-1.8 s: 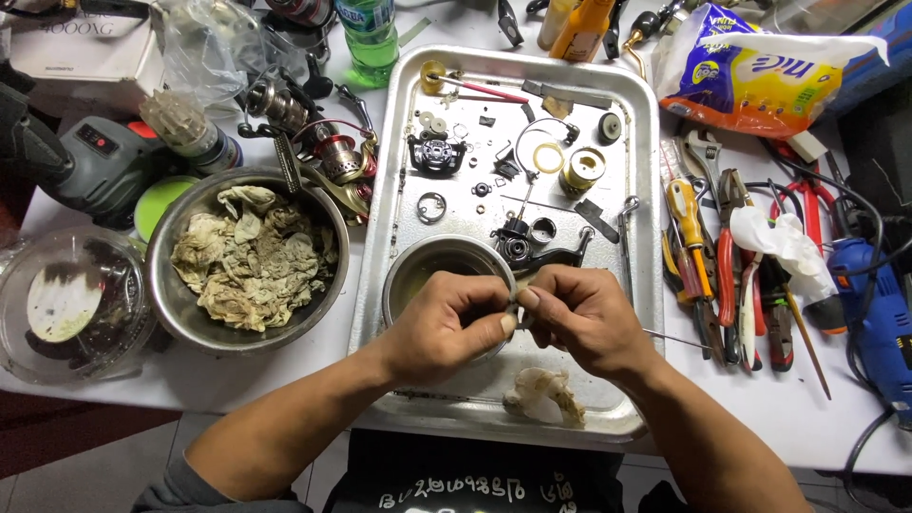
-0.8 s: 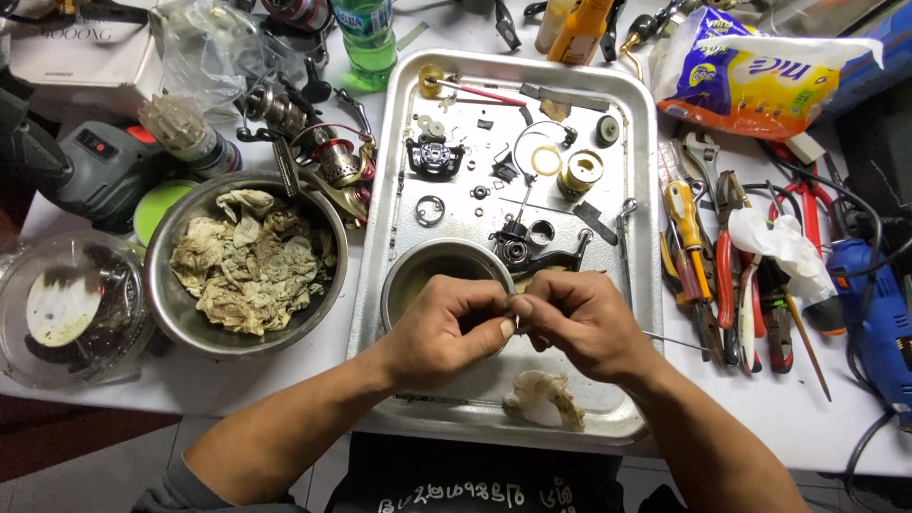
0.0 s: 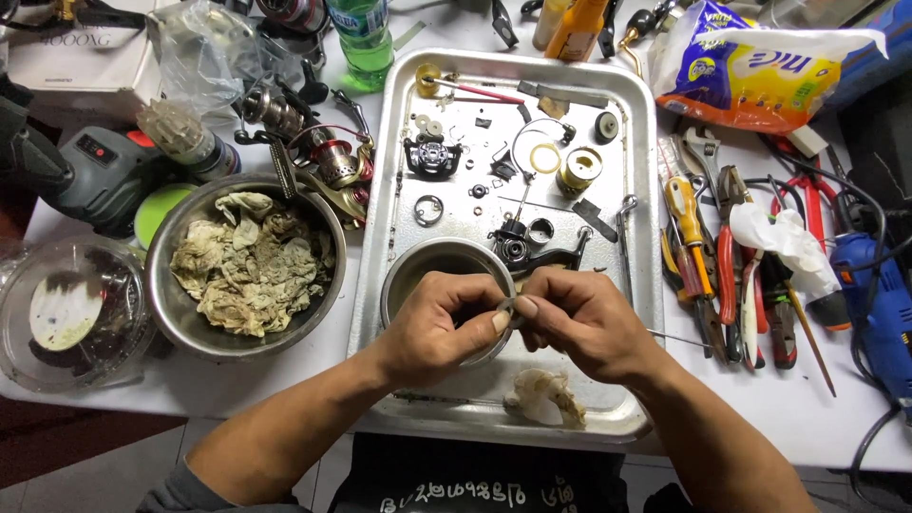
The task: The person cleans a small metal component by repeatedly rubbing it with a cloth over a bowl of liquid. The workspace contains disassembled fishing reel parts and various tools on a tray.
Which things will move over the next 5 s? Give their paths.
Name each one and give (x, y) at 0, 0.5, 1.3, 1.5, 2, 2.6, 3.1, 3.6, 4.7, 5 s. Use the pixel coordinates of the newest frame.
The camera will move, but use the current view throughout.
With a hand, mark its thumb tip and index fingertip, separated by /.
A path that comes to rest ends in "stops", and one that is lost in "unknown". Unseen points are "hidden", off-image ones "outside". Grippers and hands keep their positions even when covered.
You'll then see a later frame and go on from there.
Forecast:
small round metal washer: (510, 311) (510, 309) (509, 311) (511, 309) (508, 305) (507, 302) (495, 293) (515, 302) (540, 275) (524, 288)
small dark piece of abrasive cloth: (520, 305) (514, 297) (517, 305) (514, 300) (518, 297) (519, 294) (539, 285) (521, 295) (542, 263) (528, 273)
left hand: (520, 314)/(511, 332) (522, 316)/(510, 334) (521, 319)/(507, 335) (517, 316)/(503, 331) (511, 311)/(508, 326) (514, 306)/(507, 325) (495, 296)/(493, 313) (507, 308)/(510, 318) (337, 249)/(501, 199) (519, 318)/(519, 281)
right hand: (515, 297)/(525, 332) (513, 294)/(523, 330) (515, 300)/(526, 329) (513, 292)/(529, 324) (520, 293)/(526, 320) (517, 287)/(528, 318) (545, 277)/(542, 300) (524, 290)/(519, 303) (556, 270)/(554, 280) (540, 272)/(532, 286)

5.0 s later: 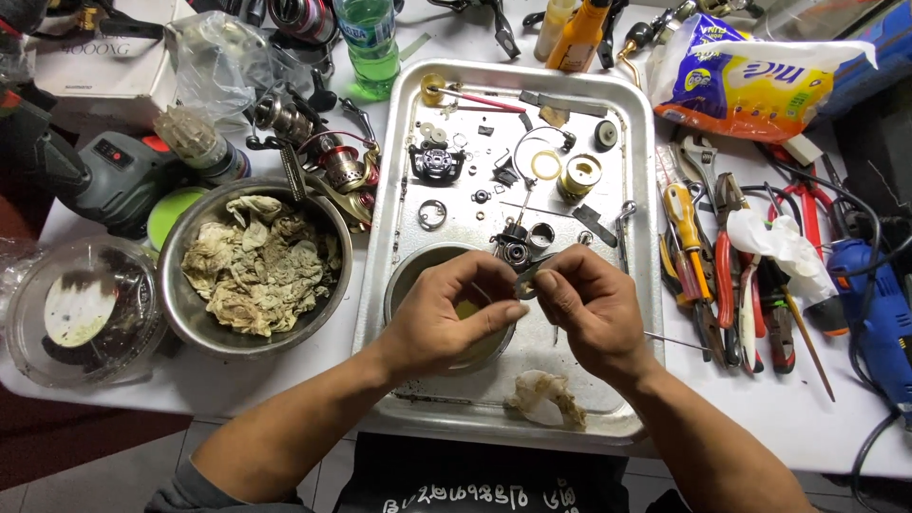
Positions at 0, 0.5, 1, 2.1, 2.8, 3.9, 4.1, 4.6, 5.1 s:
small round metal washer: (526, 288) (510, 288) (512, 297) (514, 304) (517, 298) (510, 290) (507, 296) (513, 313) (511, 317)
small dark piece of abrasive cloth: (530, 274) (521, 286) (520, 291) (521, 296) (528, 289) (522, 283) (525, 284) (518, 303) (513, 308)
left hand: (521, 317)/(521, 281) (505, 292)/(510, 288) (510, 296)/(516, 299) (512, 304)/(511, 314) (514, 305)/(510, 323) (509, 303)/(509, 321) (505, 303)/(502, 320) (514, 319)/(500, 337) (516, 324)/(501, 347)
right hand: (541, 273)/(533, 286) (525, 287)/(522, 302) (522, 287)/(522, 310) (519, 295)/(529, 326) (533, 285)/(530, 312) (531, 286)/(522, 301) (542, 275)/(517, 276) (521, 306)/(528, 303) (516, 310)/(526, 330)

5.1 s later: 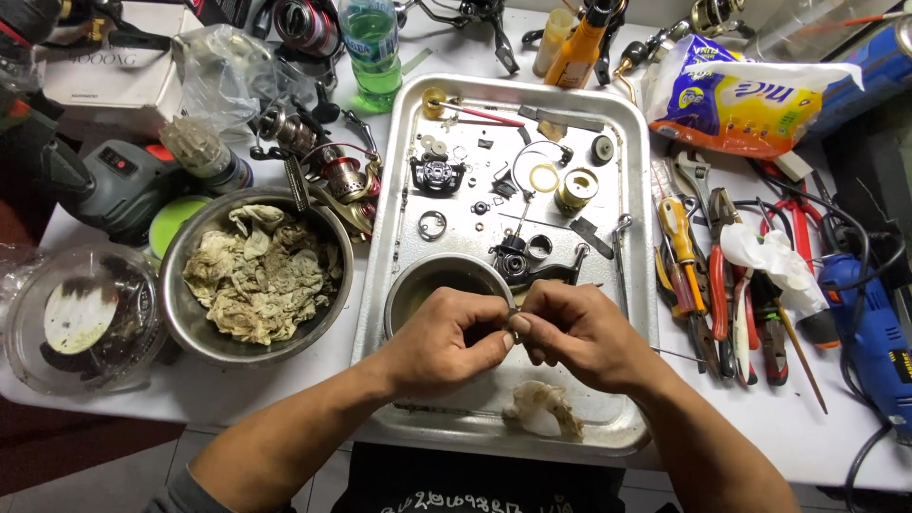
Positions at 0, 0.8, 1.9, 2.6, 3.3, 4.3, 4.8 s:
small round metal washer: (512, 328) (508, 337) (511, 355) (508, 341) (508, 327) (518, 328) (513, 339)
small dark piece of abrasive cloth: (513, 319) (507, 328) (511, 343) (510, 334) (514, 320) (520, 323) (513, 330)
left hand: (516, 335)/(502, 358) (502, 341)/(491, 357) (510, 354)/(494, 371) (506, 354)/(492, 370) (510, 333)/(507, 351) (536, 332)/(514, 355) (525, 344)/(498, 358)
right hand: (516, 321)/(526, 341) (507, 328)/(527, 356) (509, 340)/(523, 366) (517, 332)/(521, 353) (517, 318)/(520, 344) (519, 321)/(530, 347) (512, 327)/(530, 349)

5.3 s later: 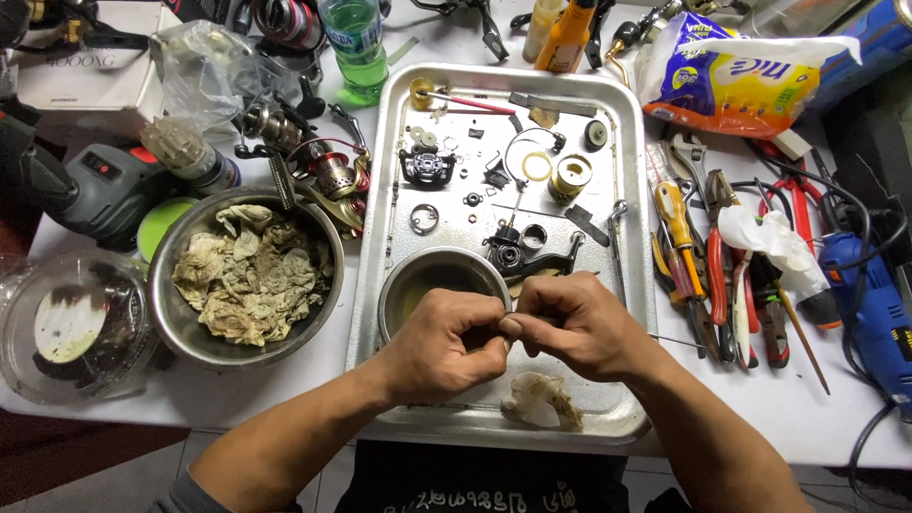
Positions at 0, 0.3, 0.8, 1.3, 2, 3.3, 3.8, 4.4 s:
small round metal washer: (507, 336) (510, 331) (507, 317) (505, 314) (507, 319) (512, 313) (513, 320) (517, 329)
small dark piece of abrasive cloth: (504, 325) (506, 319) (513, 309) (513, 307) (512, 312) (514, 323) (512, 331) hidden
left hand: (512, 336)/(492, 352) (518, 337)/(499, 354) (520, 321)/(504, 344) (517, 317)/(501, 340) (521, 323)/(505, 346) (509, 306)/(504, 333) (509, 307)/(500, 339) (514, 322)/(497, 349)
right hand: (507, 320)/(526, 341) (506, 318)/(522, 341) (512, 309)/(522, 334) (513, 303)/(519, 327) (508, 307)/(515, 334) (503, 333)/(506, 337) (500, 344)/(511, 349) (508, 349)/(531, 348)

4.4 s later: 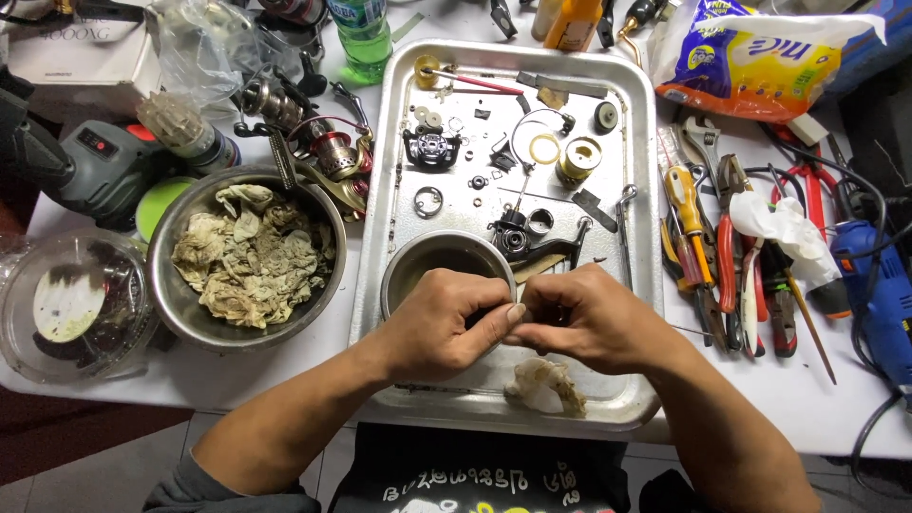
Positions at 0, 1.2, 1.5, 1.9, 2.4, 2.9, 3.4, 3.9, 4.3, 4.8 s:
small round metal washer: (522, 313) (515, 308) (512, 309) (514, 307) (505, 286) (511, 297) (509, 286) (511, 296) stops
small dark piece of abrasive cloth: hidden hidden hidden hidden (534, 306) (519, 330) (539, 300) (515, 289) stops
left hand: (518, 306)/(501, 333) (515, 302)/(497, 329) (511, 298)/(501, 327) (510, 297)/(501, 325) (504, 280)/(498, 312) (509, 285)/(499, 318) (508, 284)/(498, 316) (511, 300)/(508, 315) (520, 308)/(516, 317) (522, 303)/(524, 311)
right hand: (512, 334)/(534, 334) (504, 328)/(525, 338) (509, 327)/(521, 341) (513, 326)/(527, 341) (533, 293)/(541, 324) (507, 322)/(525, 342) (533, 285)/(543, 314) (516, 291)/(528, 318) (515, 293)/(527, 318) (517, 286)/(526, 314)

